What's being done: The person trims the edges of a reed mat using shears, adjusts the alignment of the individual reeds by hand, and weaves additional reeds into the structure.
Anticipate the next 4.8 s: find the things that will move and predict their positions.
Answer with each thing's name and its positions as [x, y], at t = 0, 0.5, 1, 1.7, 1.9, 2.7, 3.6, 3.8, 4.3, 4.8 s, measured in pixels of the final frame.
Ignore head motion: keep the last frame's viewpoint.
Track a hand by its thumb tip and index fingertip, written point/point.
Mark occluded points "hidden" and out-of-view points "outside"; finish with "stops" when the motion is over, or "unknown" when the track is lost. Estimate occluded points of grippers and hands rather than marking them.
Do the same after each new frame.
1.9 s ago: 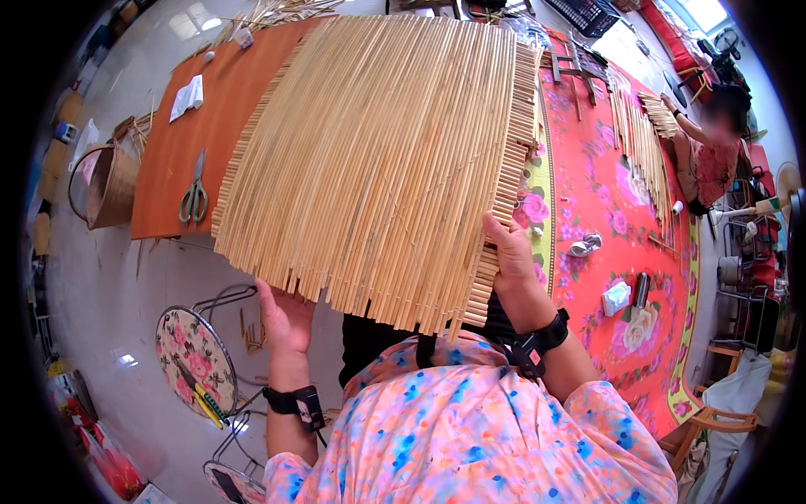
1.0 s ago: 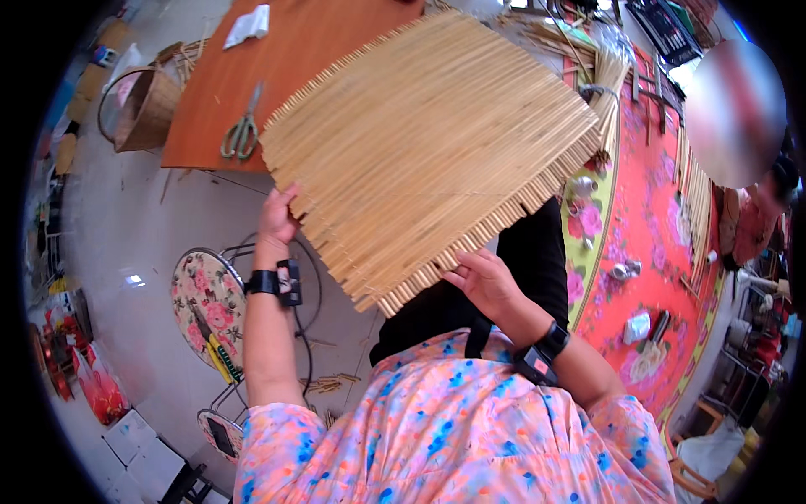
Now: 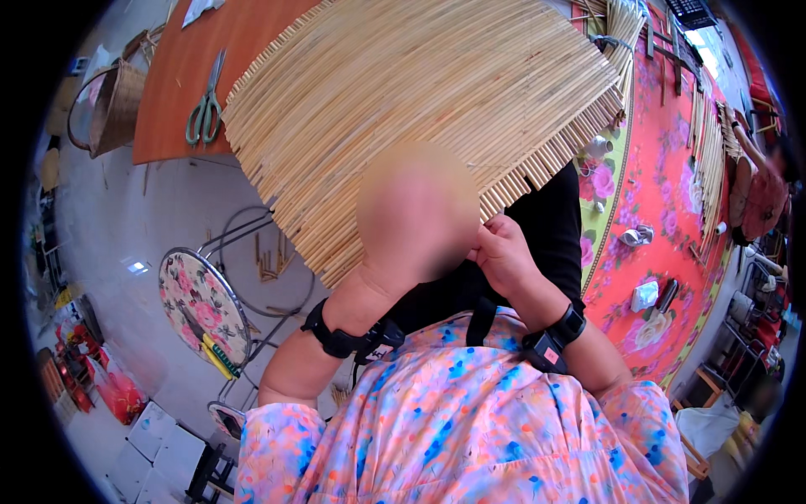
woven reed mat: [416, 120] [422, 116] [427, 121] [425, 124] [422, 125] [428, 106] [419, 113] [416, 114] [413, 127] [399, 125]
left hand: [457, 215]/[451, 203] [455, 221]/[449, 202] [450, 219]/[445, 206] [432, 226]/[436, 207] [438, 222]/[438, 203] [451, 219]/[451, 209] [436, 252]/[450, 215] [438, 251]/[453, 213] [321, 231]/[301, 196] [316, 257]/[334, 239]
right hand: [465, 220]/[451, 213] [460, 222]/[446, 214] [456, 224]/[445, 216] [450, 216]/[445, 209] [450, 217]/[445, 205] [462, 216]/[451, 215] [468, 215]/[451, 211] [469, 213]/[451, 210] [474, 212]/[459, 210] [482, 209]/[469, 203]

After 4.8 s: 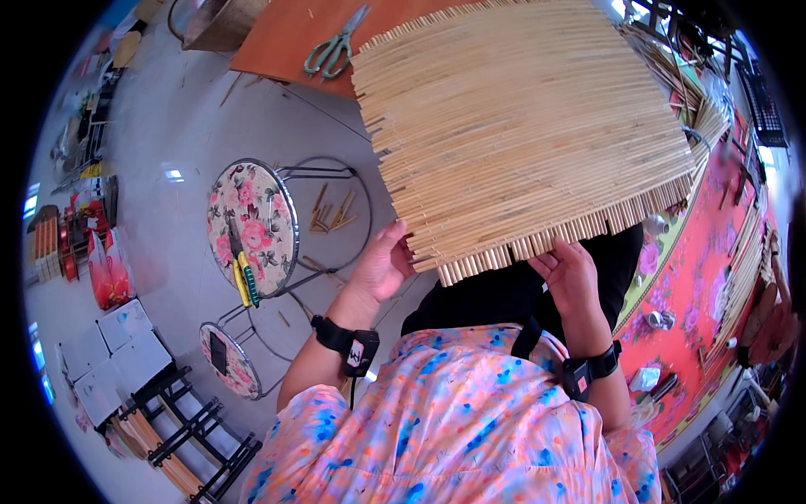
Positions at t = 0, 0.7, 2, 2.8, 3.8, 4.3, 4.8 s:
woven reed mat: [519, 139] [523, 123] [741, 151] [737, 286] [708, 272] [695, 305] [695, 295]
left hand: [402, 221]/[418, 213] [372, 161]/[396, 156] [390, 204]/[405, 147] [504, 295]/[534, 254] [565, 221]/[583, 154] [552, 200]/[576, 161] [565, 198]/[585, 157]
right hand: [559, 237]/[548, 229] [543, 240]/[542, 230] [646, 344]/[655, 301] [619, 435]/[658, 390] [664, 363]/[673, 342] [663, 349]/[666, 339] [663, 334]/[665, 326]

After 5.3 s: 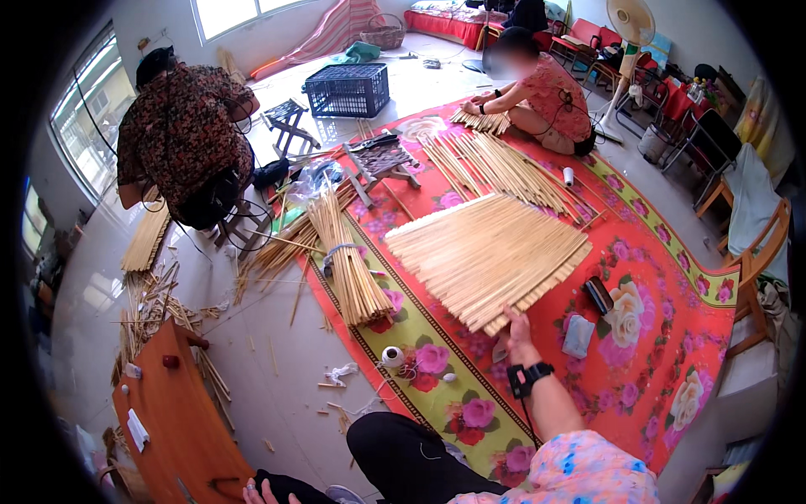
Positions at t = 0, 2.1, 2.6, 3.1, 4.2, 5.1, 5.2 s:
woven reed mat: [489, 256] [497, 203] stops

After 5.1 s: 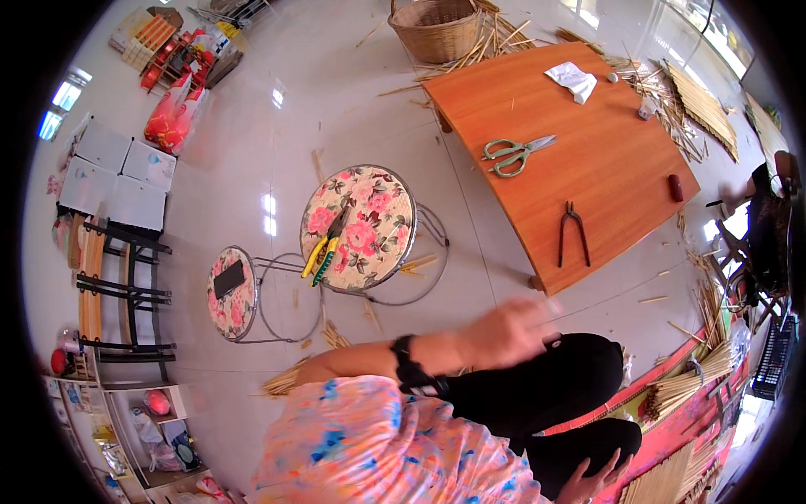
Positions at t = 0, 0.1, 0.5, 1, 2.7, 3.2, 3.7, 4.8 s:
left hand: [540, 346]/[553, 333] [469, 272]/[478, 255] [393, 235]/[380, 231] [374, 207]/[370, 207] unknown

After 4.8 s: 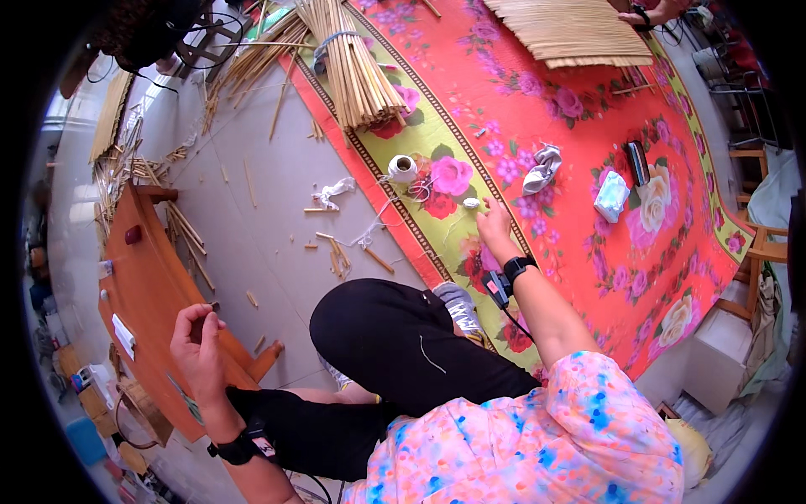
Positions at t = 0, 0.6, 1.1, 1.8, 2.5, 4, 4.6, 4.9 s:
small white thread ball: [471, 203] [479, 206] [513, 217] stops
threaded metal needle: hidden hidden hidden hidden hidden [413, 396] [416, 419] [416, 422]
left hand: [211, 315]/[209, 311] [214, 306]/[214, 303] [214, 294]/[213, 291] [222, 265]/[222, 262] [426, 108]/[424, 92] [404, 411]/[401, 405] [405, 431]/[400, 433] [409, 425]/[404, 428]
right hand: [479, 213]/[485, 199] [479, 212]/[480, 205] [511, 233]/[522, 215] [448, 255]/[445, 237] [491, 227]/[484, 221] [466, 357]/[456, 351] [441, 411]/[437, 413] [441, 423]/[428, 421]

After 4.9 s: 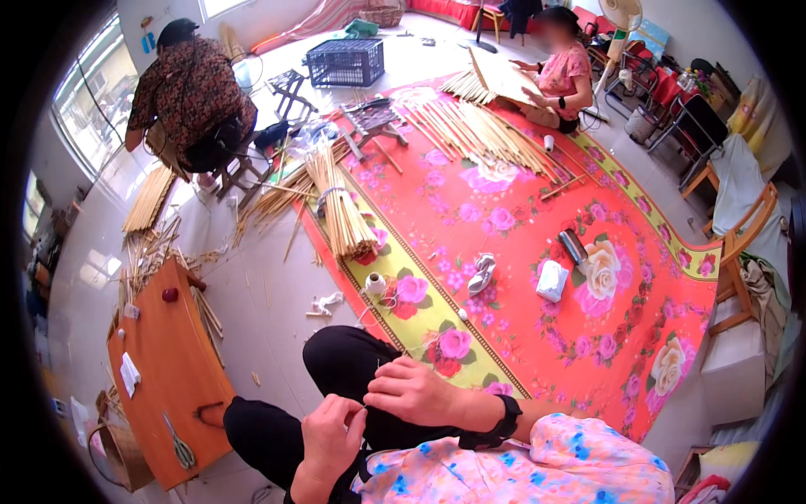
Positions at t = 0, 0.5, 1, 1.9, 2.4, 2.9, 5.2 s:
threaded metal needle: [365, 404] [371, 374] hidden hidden hidden hidden hidden
left hand: [362, 413]/[357, 413] [315, 398]/[309, 397] [245, 416]/[218, 403] [264, 419]/[231, 407] [267, 414]/[236, 402] [266, 414]/[236, 402] unknown
right hand: [383, 406]/[372, 398] [384, 377]/[383, 373] [404, 339]/[407, 335] [294, 344]/[291, 337] [292, 335]/[291, 331] stops

